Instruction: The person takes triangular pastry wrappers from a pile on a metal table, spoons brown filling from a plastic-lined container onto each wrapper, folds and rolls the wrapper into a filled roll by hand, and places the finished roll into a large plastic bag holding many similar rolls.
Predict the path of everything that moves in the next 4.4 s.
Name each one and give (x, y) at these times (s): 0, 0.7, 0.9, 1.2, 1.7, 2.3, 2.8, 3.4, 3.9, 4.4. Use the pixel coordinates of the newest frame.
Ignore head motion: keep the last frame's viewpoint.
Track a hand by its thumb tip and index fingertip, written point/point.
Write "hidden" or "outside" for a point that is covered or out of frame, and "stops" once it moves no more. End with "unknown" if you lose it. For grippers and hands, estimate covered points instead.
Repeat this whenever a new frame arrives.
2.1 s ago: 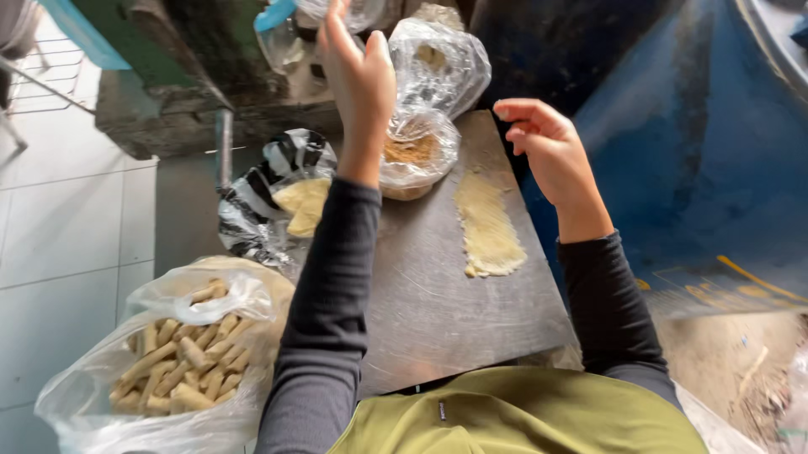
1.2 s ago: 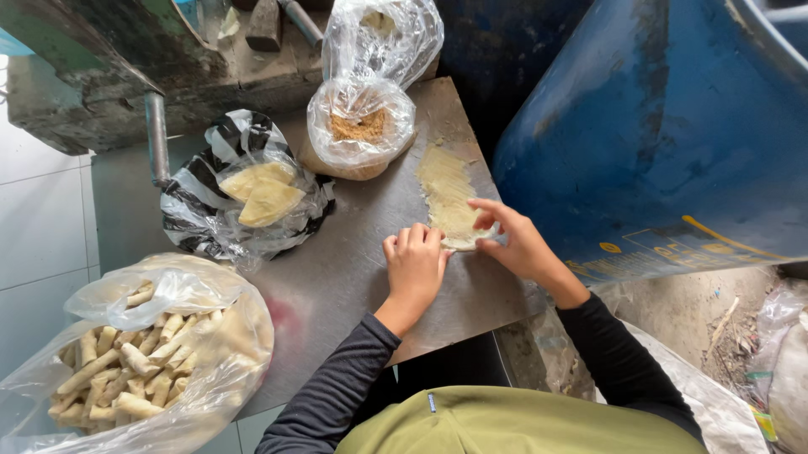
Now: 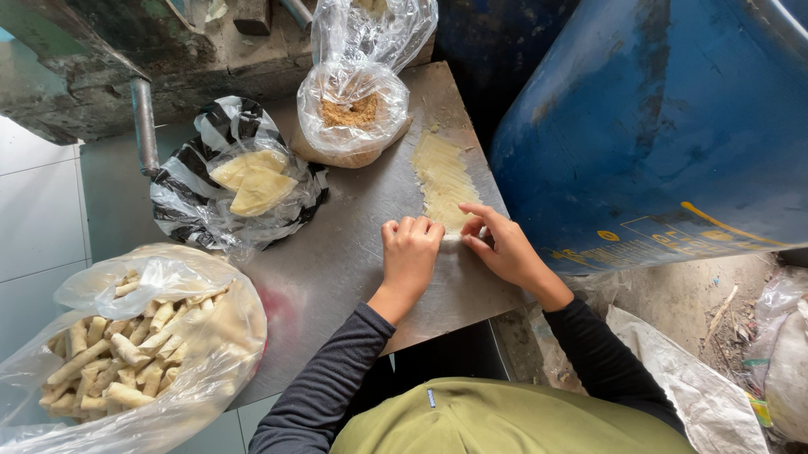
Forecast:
left hand: (431, 237)/(436, 235) (452, 224)/(429, 182) (453, 221)/(428, 180) (453, 221)/(429, 178) (452, 221)/(426, 180) (454, 223)/(421, 183) (450, 221)/(418, 179) (462, 227)/(419, 177) stops
right hand: (467, 240)/(461, 206) (486, 214)/(450, 203) (488, 185)/(462, 175) (450, 131)/(417, 112) (441, 126)/(413, 102) (491, 188)/(447, 177) (472, 194)/(435, 183) (494, 213)/(446, 214) (475, 181)/(434, 197) (455, 138)/(410, 149)

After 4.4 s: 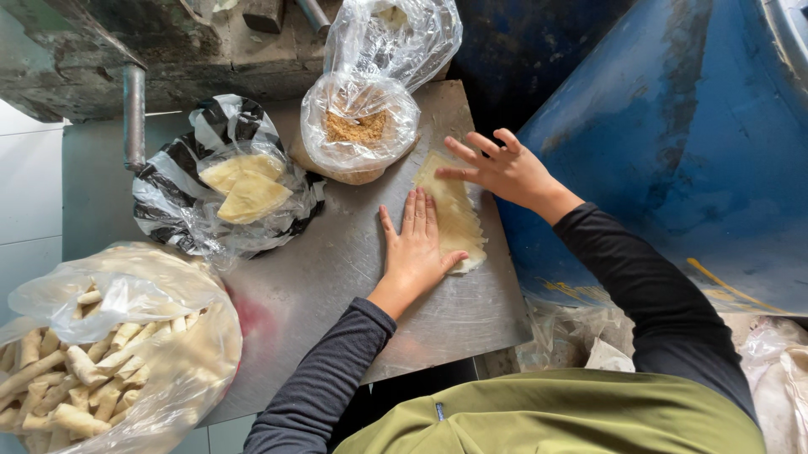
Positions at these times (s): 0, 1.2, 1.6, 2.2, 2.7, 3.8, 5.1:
clear plastic bag with pale paste: (393, 38) (415, 20) (427, 22) (430, 51) (430, 51) (427, 35) (436, 56)
right hand: (471, 157)/(421, 164) (387, 17)/outside outside (481, 210)/(446, 197) (491, 175)/(442, 171) (442, 68)/(392, 29) (476, 201)/(445, 177)

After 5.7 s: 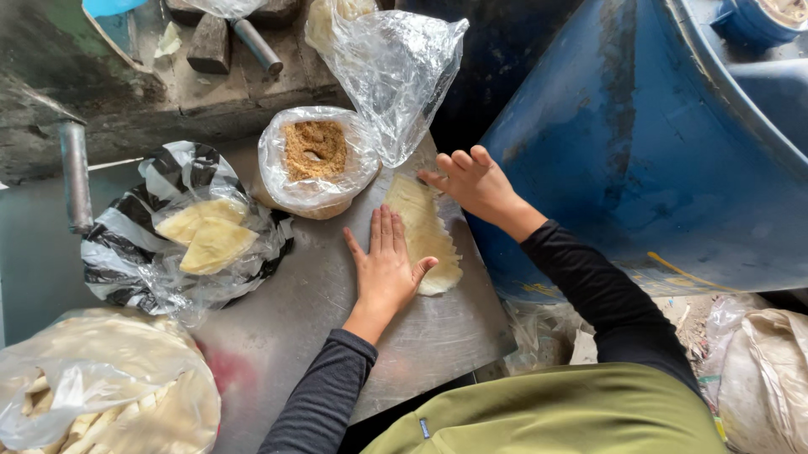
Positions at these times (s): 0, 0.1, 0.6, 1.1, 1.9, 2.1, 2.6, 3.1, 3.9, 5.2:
triangular pastry wrapper: hidden hidden hidden hidden (430, 275) (430, 275) (433, 270) (369, 307) (361, 314) (352, 320)
small clear plastic spoon: (312, 155) (312, 155) (312, 155) (312, 155) (312, 155) (312, 155) (312, 155) (312, 155) (328, 144) (367, 303)
left hand: (436, 257)/(394, 213) (438, 257)/(393, 211) (435, 255)/(393, 210) (437, 251)/(395, 206) (416, 282)/(405, 275) (416, 283)/(406, 277) (421, 277)/(415, 271) (353, 317)/(343, 300) (339, 319)/(333, 311) (327, 327)/(322, 320)
right hand: (450, 179)/(409, 172) (456, 178)/(406, 181) (434, 163)/(395, 164) (448, 184)/(410, 165) (494, 291)/(435, 267) (499, 289)/(456, 258) (470, 272)/(469, 254) (380, 233)/(385, 195) (336, 133)/(337, 132) (399, 294)/(386, 295)

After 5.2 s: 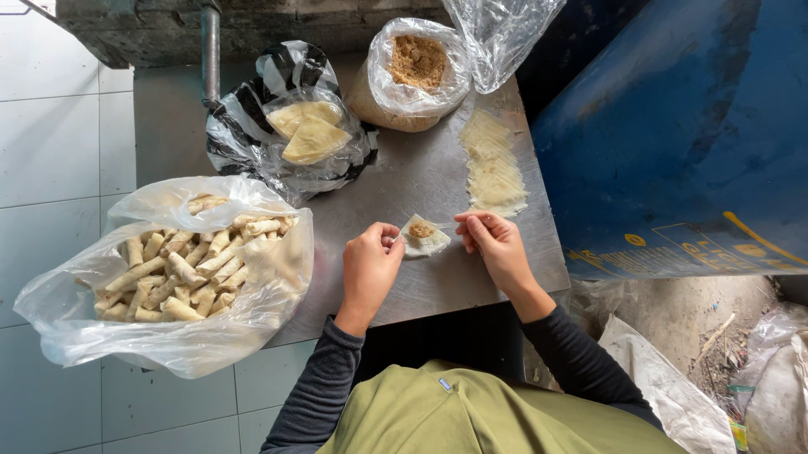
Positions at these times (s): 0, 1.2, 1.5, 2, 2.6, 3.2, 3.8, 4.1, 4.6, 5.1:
triangular pastry wrapper: (423, 237) (427, 237) (427, 237) (426, 235) (421, 228) (420, 227) (419, 224) (420, 222) (420, 220) (416, 209)
small clear plastic spoon: (437, 227) (478, 122) (425, 58) stops
left hand: (402, 237)/(396, 232) (401, 237)/(407, 227) (414, 240)/(410, 233) (420, 258)/(416, 245) (415, 243)/(415, 242) (413, 232)/(412, 227) (417, 230)/(406, 225) (417, 226)/(409, 227) (415, 225)/(408, 222) (428, 214)/(412, 202)
right hand: (471, 221)/(458, 220) (523, 145)/(508, 130) (450, 116)/(457, 65) (444, 240)/(450, 234) (426, 253)/(424, 240) (426, 233)/(429, 227) (422, 228)/(434, 223) (427, 227)/(435, 222) (428, 219)/(433, 215) (447, 175)/(456, 173)

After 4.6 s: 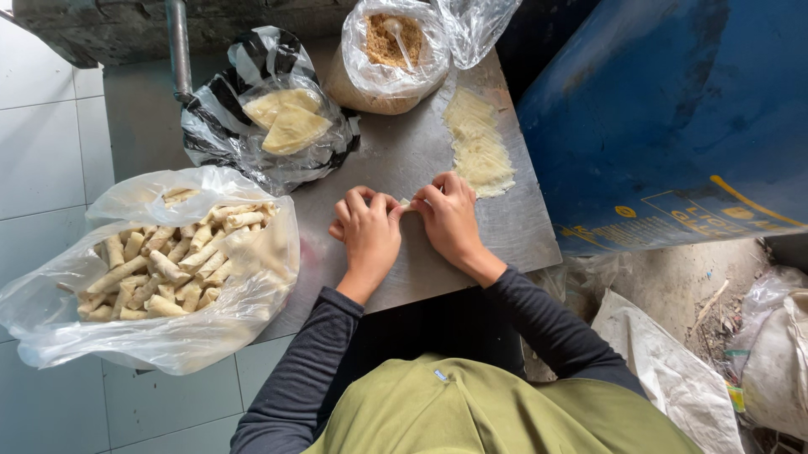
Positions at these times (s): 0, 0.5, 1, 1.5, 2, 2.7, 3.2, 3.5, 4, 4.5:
triangular pastry wrapper: (405, 206) (401, 195) (200, 255) hidden hidden hidden hidden hidden hidden hidden
triangular pastry wrapper: hidden hidden hidden (471, 185) (488, 162) (476, 162) (485, 168) (497, 153) (472, 186) (419, 200)
triangular pastry wrapper: hidden hidden hidden hidden (508, 158) (508, 156) (553, 147) (562, 157) (541, 160) (476, 189)
left hand: (401, 211)/(394, 209) (413, 199)/(396, 188) (209, 255)/(199, 257) (278, 248)/(243, 233) (478, 171)/(477, 142) (482, 161)/(474, 151) (479, 154)/(477, 152) (504, 131)/(502, 128) (465, 171)/(467, 167) (403, 195)/(395, 189)
right hand: (413, 205)/(418, 200) (429, 159)/(439, 157) (499, 177)/(500, 175) (484, 184)/(484, 182) (496, 145)/(493, 139) (506, 150)/(507, 139) (569, 131)/(570, 119) (578, 146)/(579, 134) (542, 159)/(542, 150) (438, 212)/(446, 197)

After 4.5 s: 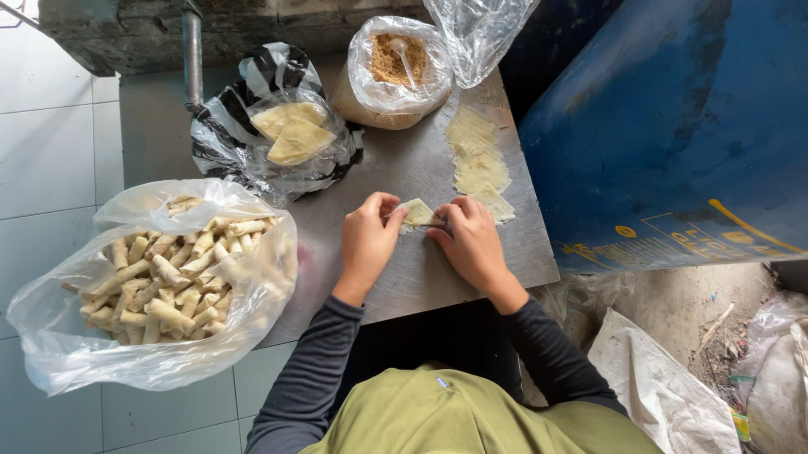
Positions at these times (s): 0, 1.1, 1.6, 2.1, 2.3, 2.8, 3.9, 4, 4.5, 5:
small clear plastic spoon: (404, 59) (406, 61) (404, 51) (410, 41) (406, 42) (407, 60) (434, 217) (432, 221) (426, 235) (454, 187)
left hand: (402, 209)/(394, 203) (400, 236)/(390, 222) (399, 236)/(391, 225) (399, 235)/(390, 223) (399, 235)/(392, 224) (393, 232)/(392, 221) (394, 231)/(383, 214) (395, 230)/(383, 214) (397, 229)/(386, 213) (398, 230)/(397, 216)
right hand: (436, 227)/(443, 213) (413, 101)/(414, 70) (406, 74)/(406, 57) (410, 16)/(412, 15) (423, 22)/(420, 18) (435, 46)/(422, 48) (473, 212)/(460, 211) (469, 220)/(458, 216) (459, 254)/(449, 247) (497, 199)/(486, 190)

